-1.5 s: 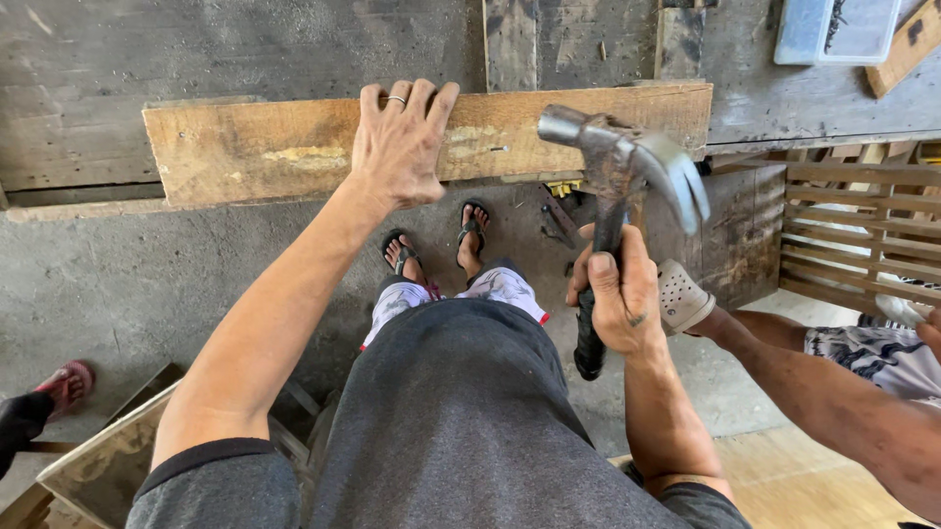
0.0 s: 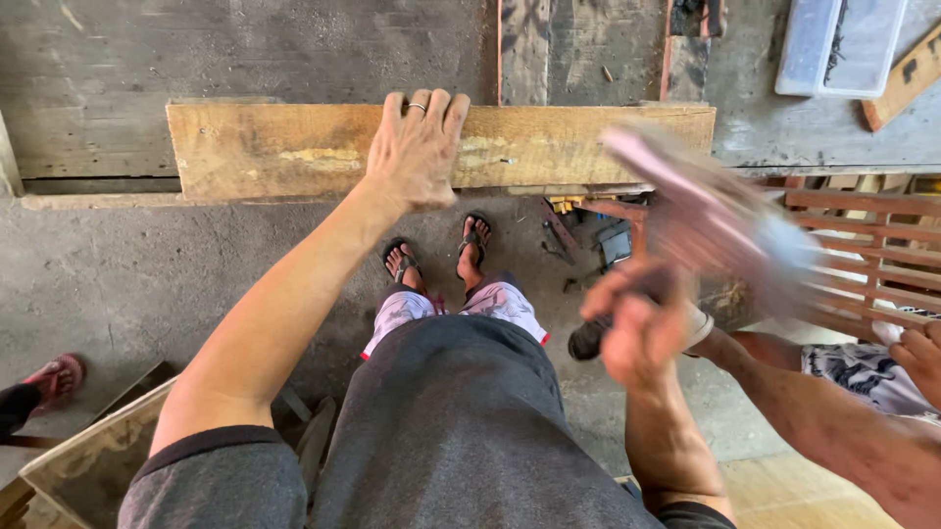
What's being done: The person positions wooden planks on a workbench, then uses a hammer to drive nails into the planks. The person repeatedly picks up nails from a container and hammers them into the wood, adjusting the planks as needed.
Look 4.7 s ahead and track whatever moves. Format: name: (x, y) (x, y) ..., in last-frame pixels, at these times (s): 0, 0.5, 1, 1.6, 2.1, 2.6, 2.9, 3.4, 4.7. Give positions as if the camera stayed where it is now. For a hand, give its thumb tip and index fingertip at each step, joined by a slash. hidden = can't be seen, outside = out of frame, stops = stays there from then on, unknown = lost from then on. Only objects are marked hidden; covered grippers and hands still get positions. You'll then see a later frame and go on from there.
claw hammer with black grip: (669, 257) (621, 238) (558, 244) (574, 232) (583, 232) (561, 209) (598, 243) (614, 318) (670, 110)
left hand: (446, 194)/(461, 99) (443, 192)/(454, 99) (436, 197)/(454, 104) (450, 206)/(457, 95) (446, 189)/(459, 95) (457, 187)/(469, 67) (448, 173)/(477, 53) (377, 188)/(359, 66) (411, 222)/(375, 207)
right hand: (637, 293)/(623, 276) (611, 271)/(603, 265) (563, 265)/(565, 263) (572, 244)/(575, 248) (574, 239)/(580, 238) (550, 214)/(566, 216) (584, 255)/(581, 262) (611, 309)/(607, 321) (817, 45)/(816, 38)

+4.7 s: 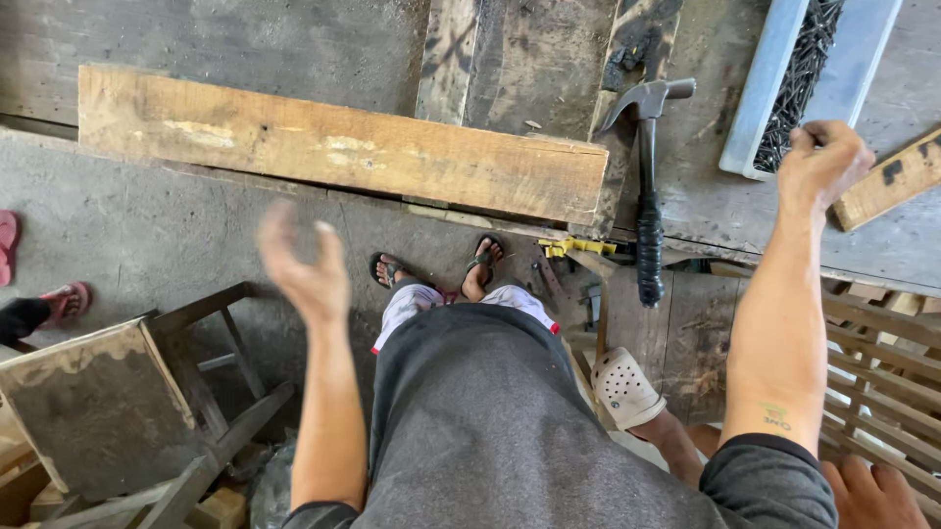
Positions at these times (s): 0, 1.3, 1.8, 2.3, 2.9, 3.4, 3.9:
claw hammer with black grip: (647, 169) (645, 170) (655, 299) (588, 291) (611, 333) (647, 182) (668, 195)
left hand: (322, 220)/(283, 198) (502, 240)/(511, 137) (486, 212)/(522, 145) (486, 188)/(538, 138) (545, 186)/(515, 144) (551, 169)/(511, 132) (486, 83)/(481, 103)
right hand: (807, 128)/(806, 120) (634, 200)/(652, 185) (641, 322)/(647, 302) (585, 306)/(598, 284) (589, 355)/(596, 336) (626, 156)/(613, 119) (650, 208)/(683, 149)

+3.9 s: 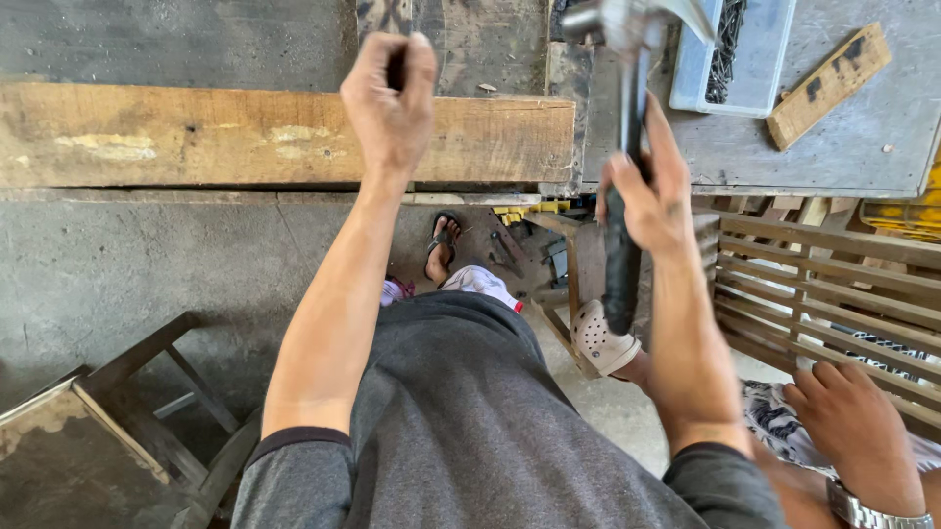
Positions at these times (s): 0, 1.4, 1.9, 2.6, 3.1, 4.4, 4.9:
claw hammer with black grip: (629, 140) (551, 214) (613, 220) (595, 210) (603, 212) (852, 389) (840, 380)
metal nail: hidden (438, 102) (503, 114) (499, 118) (509, 118) (513, 126) (513, 126)
left hand: (429, 44)/(426, 67) (438, 103)/(442, 87) (500, 114)/(509, 99) (522, 118)/(507, 97) (519, 114)/(508, 86) (466, 189)/(478, 85) (468, 185)/(477, 93)
right hand: (617, 154)/(638, 90) (542, 221)/(562, 182) (604, 234)/(624, 184) (580, 228)/(618, 167) (586, 223)/(622, 165) (847, 447)/(934, 410) (822, 410)/(840, 371)

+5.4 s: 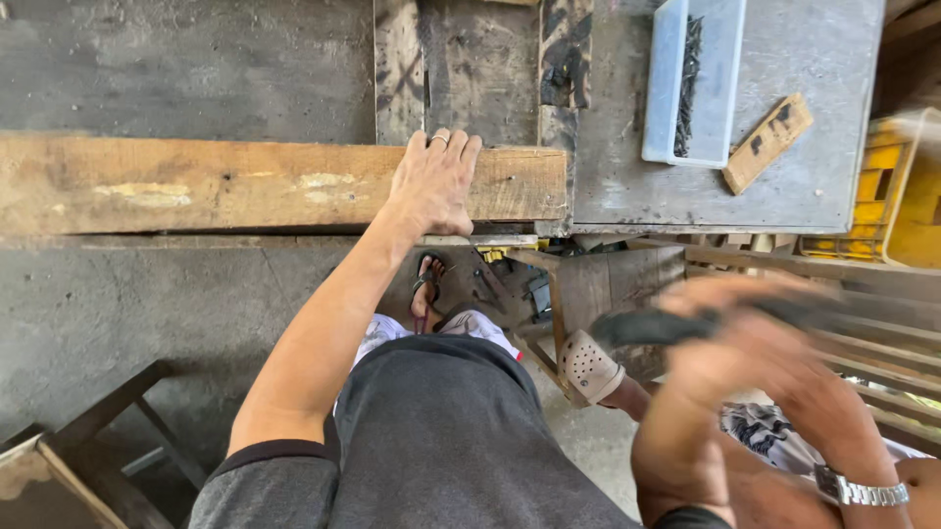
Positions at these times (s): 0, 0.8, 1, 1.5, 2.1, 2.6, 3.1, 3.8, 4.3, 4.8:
claw hammer with black grip: (750, 316) (563, 242) (566, 242) (558, 256) (651, 308) (544, 290) (538, 279) (546, 272) (551, 260) (558, 240)
left hand: (458, 227)/(471, 143) (456, 226)/(465, 135) (455, 225)/(467, 133) (425, 86)/(434, 71) (426, 104)/(434, 105) (455, 101)/(449, 102) (437, 58)/(443, 67) (430, 70)/(422, 59) (237, 59)/(237, 46) (261, 145)/(255, 137)
right hand: (747, 329)/(731, 311) (553, 261)/(569, 264) (556, 256)/(571, 249) (543, 269)/(553, 275) (603, 327)/(598, 321) (527, 301)/(547, 302) (517, 287)/(525, 301) (522, 281)/(525, 286) (528, 271)/(531, 274) (537, 254)/(541, 259)

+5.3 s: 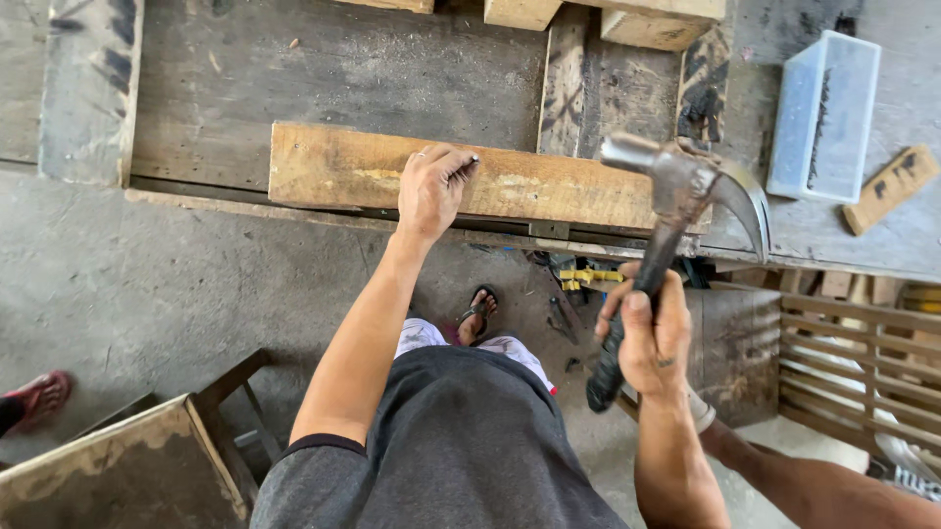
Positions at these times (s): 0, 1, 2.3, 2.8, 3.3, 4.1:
claw hammer with black grip: (657, 250) (585, 241) (744, 397) (651, 269) (589, 256) (694, 311)
metal nail: (469, 163) (493, 175) (493, 175) hidden hidden hidden
left hand: (476, 164)/(473, 160) (441, 162)/(425, 117) (436, 166)/(425, 120) (437, 170)/(424, 120) (422, 166)/(414, 119) (573, 214)/(586, 120)
right hand: (633, 295)/(629, 277) (570, 262)/(575, 264) (671, 333)/(677, 305) (542, 252)/(559, 255) (568, 271)/(567, 275) (686, 314)/(688, 315)

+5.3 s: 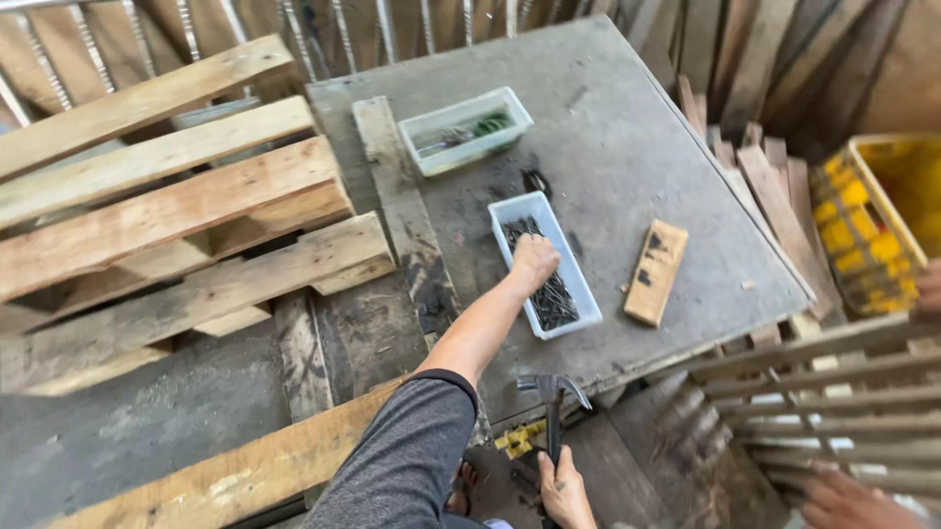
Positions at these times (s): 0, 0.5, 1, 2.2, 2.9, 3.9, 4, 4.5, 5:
claw hammer with black grip: (553, 433) (566, 412) (540, 393) (219, 458) (253, 461) (281, 488) (284, 490) (263, 495) outside
metal nail: hidden (406, 365) outside (73, 523) outside outside outside outside outside
left hand: (550, 257)/(549, 259) (400, 375)/(396, 370) outside outside outside outside outside outside/(107, 527) outside
right hand: (539, 448)/(547, 454) (548, 415)/(550, 415) (529, 412)/(533, 410) (207, 468)/(220, 462) (255, 490)/(259, 468) (277, 519)/(284, 478) (278, 517)/(285, 477) (256, 518)/(265, 494) outside/(248, 519)

